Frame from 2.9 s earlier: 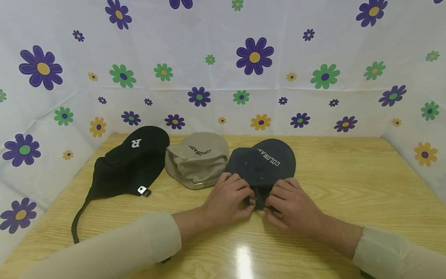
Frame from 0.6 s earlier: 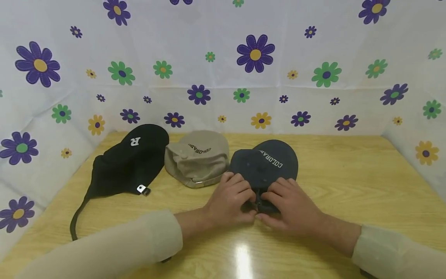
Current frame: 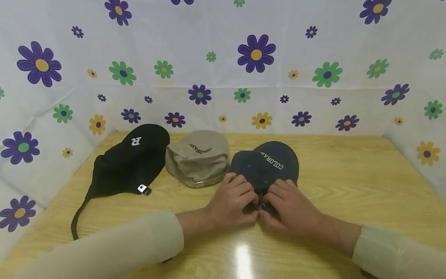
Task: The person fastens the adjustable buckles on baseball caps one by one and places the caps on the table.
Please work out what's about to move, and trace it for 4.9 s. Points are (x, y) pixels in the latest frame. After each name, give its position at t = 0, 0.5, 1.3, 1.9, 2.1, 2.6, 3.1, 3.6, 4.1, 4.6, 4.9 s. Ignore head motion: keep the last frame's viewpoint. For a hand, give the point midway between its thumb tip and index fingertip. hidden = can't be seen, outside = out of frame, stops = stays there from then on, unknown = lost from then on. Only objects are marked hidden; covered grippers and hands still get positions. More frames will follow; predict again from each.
navy Colorado baseball cap: (264, 172) (264, 170) (266, 170) (266, 168) (266, 168) (269, 168) (290, 171) (305, 174) (315, 176) (322, 175) (331, 174)
beige Colorado baseball cap: (198, 158) (198, 158) (198, 158) (198, 158) (199, 158) (208, 159) (225, 163) (237, 165) (245, 167) (248, 169) (255, 172)
left hand: (247, 199) (249, 199) (231, 186) (196, 156) (187, 156) (203, 165) (220, 171) (236, 178) (242, 185) (204, 173) (176, 169)
right hand: (253, 201) (256, 201) (258, 200) (251, 192) (248, 192) (249, 191) (250, 187) (251, 184) (253, 185) (261, 184) (269, 185)

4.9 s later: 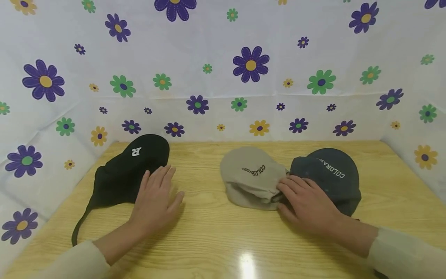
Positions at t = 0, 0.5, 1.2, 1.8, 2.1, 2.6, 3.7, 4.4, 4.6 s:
navy Colorado baseball cap: (327, 179) (351, 178) (387, 176) stops
beige Colorado baseball cap: (253, 178) (275, 178) (306, 166) stops
black baseball cap with white R: (131, 171) (128, 172) (132, 171) (135, 174) (142, 174) (159, 174) (173, 174) (191, 174) (197, 175)
left hand: (175, 177) (140, 176) (108, 174) (114, 180) (122, 181) (143, 183) (161, 182) (178, 182) (184, 182)
right hand: (267, 191) (291, 188) (318, 179) (322, 175) (319, 176) (308, 175) (298, 176) (289, 179) (286, 180)

